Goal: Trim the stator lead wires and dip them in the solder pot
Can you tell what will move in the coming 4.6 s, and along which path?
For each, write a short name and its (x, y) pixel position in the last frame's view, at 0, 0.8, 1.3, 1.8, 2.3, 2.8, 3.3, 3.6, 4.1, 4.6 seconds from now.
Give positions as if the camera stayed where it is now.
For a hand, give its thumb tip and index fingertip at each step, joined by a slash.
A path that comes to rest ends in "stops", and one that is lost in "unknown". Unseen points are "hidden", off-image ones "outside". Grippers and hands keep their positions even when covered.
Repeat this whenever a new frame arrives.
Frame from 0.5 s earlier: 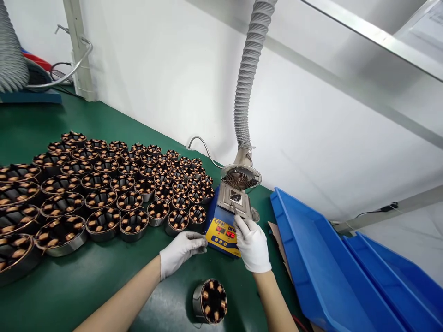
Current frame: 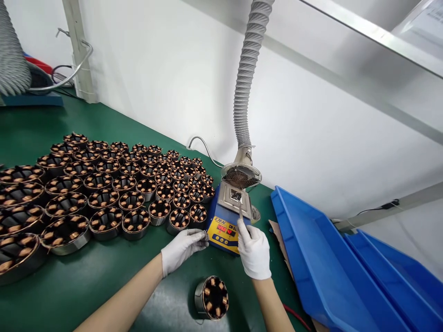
thin metal scraper: (241, 211) (237, 212) (238, 211) (234, 211) (259, 216) (262, 222) (235, 211) (236, 210) (239, 214) (236, 211)
right hand: (246, 231)/(239, 220) (245, 225)/(240, 217) (247, 225)/(239, 216) (237, 231)/(231, 218) (262, 225)/(259, 218) (263, 225)/(259, 218) (239, 230)/(232, 218) (240, 230)/(234, 219) (246, 229)/(240, 220) (240, 231)/(233, 219)

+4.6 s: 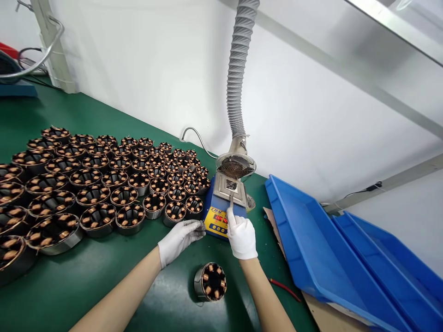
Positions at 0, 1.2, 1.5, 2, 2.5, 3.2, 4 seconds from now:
copper-wound stator: (210, 282) (210, 282) (212, 283) (212, 292) (215, 302) (221, 305) (221, 305)
thin metal scraper: (231, 200) (255, 208) stops
left hand: (202, 223)/(202, 225) (205, 223)/(204, 228) (216, 311)/(219, 291) (217, 308)/(213, 292) (230, 324)/(224, 294) (206, 245)/(192, 269) (190, 232)/(182, 249)
right hand: (235, 219)/(228, 208) (259, 215)/(258, 214) (231, 287)/(225, 278) (224, 292)/(225, 299) (247, 292)/(241, 290) unknown

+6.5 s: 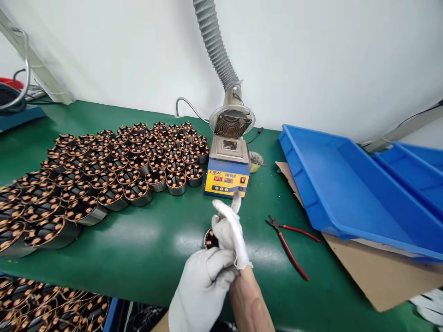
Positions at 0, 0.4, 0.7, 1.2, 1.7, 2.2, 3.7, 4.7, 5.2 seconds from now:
copper-wound stator: (210, 241) (210, 241) (210, 241) (210, 241) (220, 264) (214, 303) (214, 311) (218, 313) (222, 309)
red-handled wire cutters: (287, 237) (287, 237) (287, 237) (287, 237) (282, 237) (253, 277) (255, 292) (269, 303) (265, 304)
left hand: (235, 270)/(243, 272) (274, 303)/(267, 295) (282, 311)/(273, 311) (259, 309)/(255, 281) (224, 281)/(223, 267) (209, 288)/(225, 269) (211, 293)/(224, 278) (233, 326)/(236, 319) outside/(225, 305)

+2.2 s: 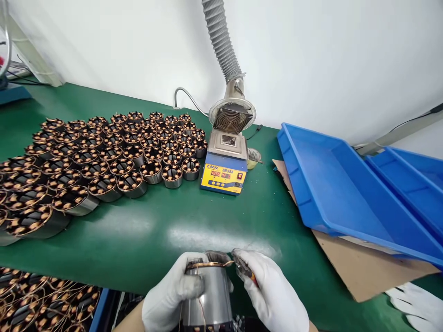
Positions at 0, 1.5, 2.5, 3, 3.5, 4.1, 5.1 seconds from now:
copper-wound stator: (208, 295) (208, 302) (212, 304) (217, 300) (231, 299) (242, 246) (232, 215)
red-handled wire cutters: (246, 270) (246, 284) (260, 294) (256, 295) (258, 285) (289, 239) (289, 239)
left hand: (202, 281)/(219, 262) (204, 286)/(217, 270) (225, 316)/(228, 310) (230, 327)/(218, 297) (229, 312)/(221, 301) (241, 263)/(235, 252) (223, 239)/(228, 198)
right hand: (246, 270)/(233, 256) (242, 285)/(232, 263) (255, 301)/(240, 273) (250, 302)/(237, 275) (258, 287)/(251, 288) (256, 229)/(244, 215) (240, 208)/(225, 208)

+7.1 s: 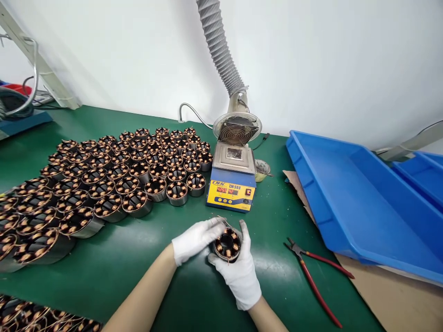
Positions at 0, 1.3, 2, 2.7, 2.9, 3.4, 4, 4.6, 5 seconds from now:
copper-wound stator: (227, 244) (223, 251) (223, 248) (223, 249) (223, 248) (221, 250) (222, 252) (277, 179) (254, 145)
left hand: (225, 223)/(228, 219) (227, 230)/(220, 228) (218, 212)/(219, 209) (224, 224)/(221, 221) (226, 226)/(219, 223) (218, 214)/(217, 214) (223, 235)/(225, 217) (215, 217)/(220, 222) (219, 227)/(223, 229)
right hand: (214, 254)/(238, 221) (212, 260)/(233, 220) (211, 258)/(229, 221) (213, 259)/(226, 224) (214, 259)/(232, 217) (213, 263)/(228, 221) (211, 262)/(232, 225) (282, 172)/(279, 160) (247, 139)/(251, 134)

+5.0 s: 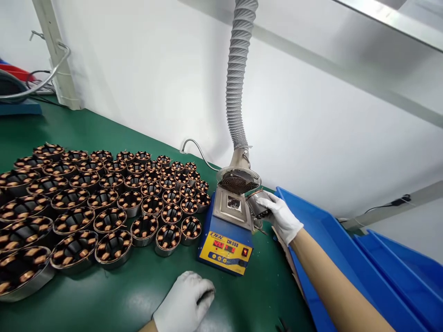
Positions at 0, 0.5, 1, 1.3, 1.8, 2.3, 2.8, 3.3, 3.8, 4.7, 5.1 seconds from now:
copper-wound stator: (259, 204) (251, 203) (253, 202) (254, 204) (268, 195) (263, 194) (258, 265) (266, 326) outside (260, 212) (253, 202)
left hand: (208, 293)/(212, 297) (207, 293)/(211, 296) (206, 294)/(211, 296) (207, 293)/(212, 296) (206, 292)/(212, 296) (205, 292)/(211, 294) (206, 294)/(210, 296) outside/(234, 314) outside (212, 282)/(212, 292) (213, 278)/(211, 289)
right hand: (254, 199)/(255, 191) (243, 197)/(247, 189) (244, 196)/(248, 189) (245, 198)/(248, 191) (269, 184)/(268, 185) (261, 182)/(262, 182) (246, 264)/(265, 259) (264, 317)/(277, 331) outside (255, 199)/(257, 191) (247, 197)/(250, 188)

